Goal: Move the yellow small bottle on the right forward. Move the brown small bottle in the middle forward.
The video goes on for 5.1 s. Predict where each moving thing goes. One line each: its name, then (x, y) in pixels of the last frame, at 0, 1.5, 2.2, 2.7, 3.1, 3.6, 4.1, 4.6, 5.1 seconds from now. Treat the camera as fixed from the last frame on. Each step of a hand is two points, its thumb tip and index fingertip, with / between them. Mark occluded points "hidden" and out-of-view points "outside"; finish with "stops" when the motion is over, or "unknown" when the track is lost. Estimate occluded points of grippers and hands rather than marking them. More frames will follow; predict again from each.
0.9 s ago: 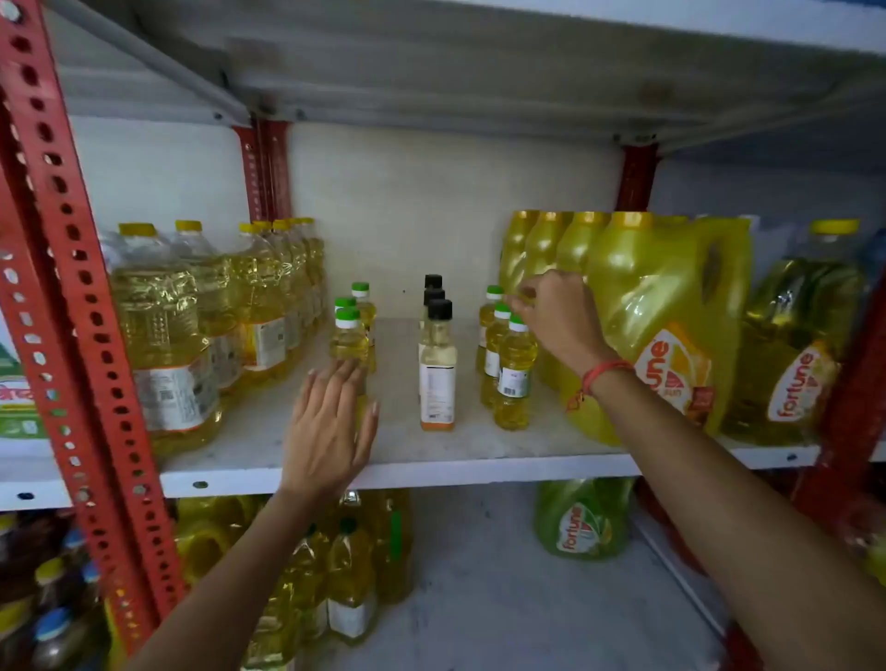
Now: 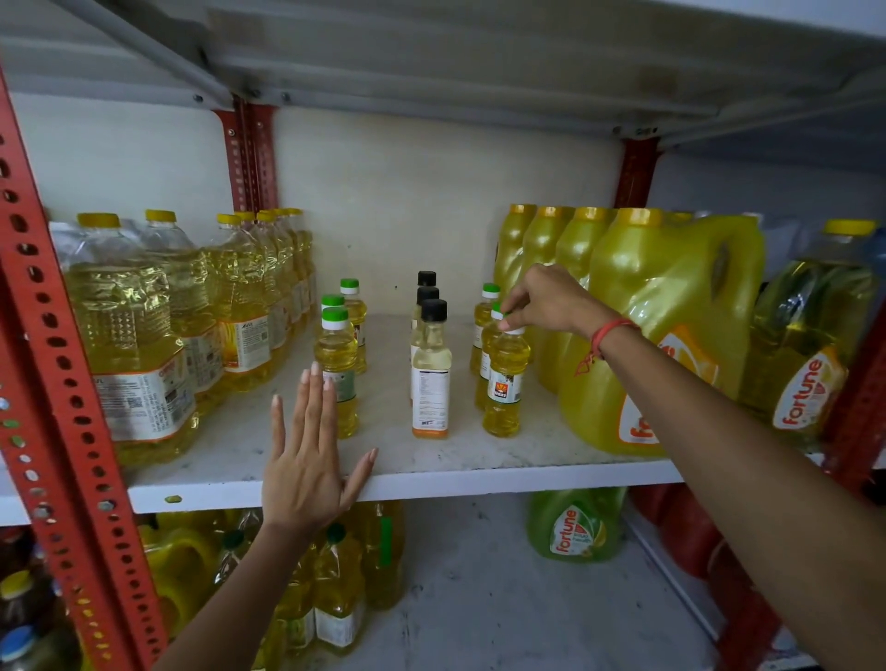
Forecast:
small yellow oil bottle with green cap: (505, 380) (528, 407) (521, 407) stops
small black-capped bottle with white label: (431, 378) (431, 378) (428, 377) (428, 377) (426, 376) (431, 399) stops
left hand: (374, 436)/(325, 372) (382, 464)/(311, 379) (381, 464)/(310, 381) (383, 465)/(311, 381) (384, 465)/(312, 379) (384, 467)/(309, 379) (383, 469)/(309, 381) (384, 469)/(310, 381) (377, 473)/(306, 380)
right hand: (500, 328)/(504, 312) (520, 349)/(523, 324) (419, 318)/(457, 321) (410, 320)/(426, 302) (417, 321)/(421, 301) (419, 335)/(431, 316) (423, 338)/(434, 318) (419, 338)/(430, 317) (412, 340)/(431, 316)

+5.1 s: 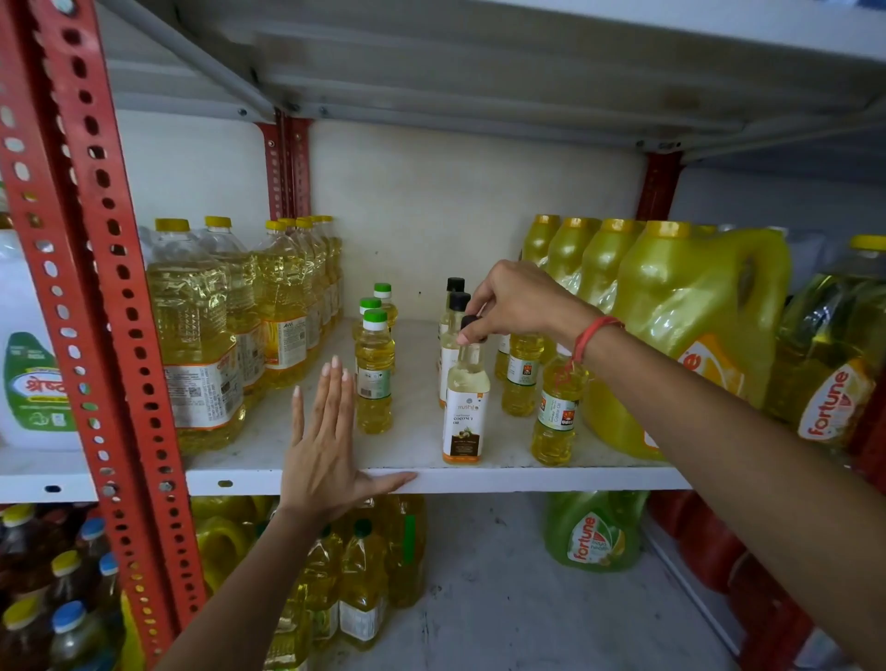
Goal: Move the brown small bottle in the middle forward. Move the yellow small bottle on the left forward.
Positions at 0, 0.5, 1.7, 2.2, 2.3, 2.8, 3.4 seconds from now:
small yellow oil bottle with green cap: (374, 376) (372, 373) (369, 392) (370, 402) stops
left hand: (413, 467)/(346, 378) (356, 471)/(291, 376) stops
right hand: (452, 341)/(468, 320) (336, 311)/(378, 307) (346, 340)/(375, 324) (348, 344)/(374, 329) (346, 344)/(371, 330) (343, 340)/(367, 331) (339, 343)/(365, 333)

